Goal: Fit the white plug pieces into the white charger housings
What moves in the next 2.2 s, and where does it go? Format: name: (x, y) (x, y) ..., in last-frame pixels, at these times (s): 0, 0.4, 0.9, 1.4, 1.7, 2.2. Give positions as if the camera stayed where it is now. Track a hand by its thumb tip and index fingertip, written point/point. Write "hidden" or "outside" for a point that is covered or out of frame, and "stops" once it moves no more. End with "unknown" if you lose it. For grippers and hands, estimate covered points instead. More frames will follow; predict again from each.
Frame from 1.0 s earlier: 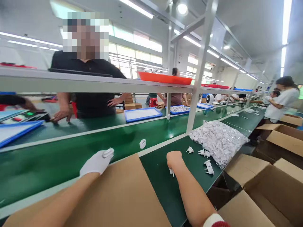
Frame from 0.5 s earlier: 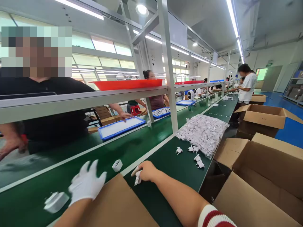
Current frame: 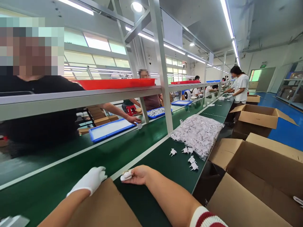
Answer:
white charger housing: (91, 195) (79, 221) outside (86, 224) (87, 218) outside
white plug piece: (123, 182) (120, 180) (102, 203) (108, 202) (109, 196) outside
left hand: (104, 178)/(105, 176) (96, 225)/(101, 208) (108, 211)/(106, 210) (108, 208)/(110, 200) (106, 206)/(104, 209) (35, 209)/outside

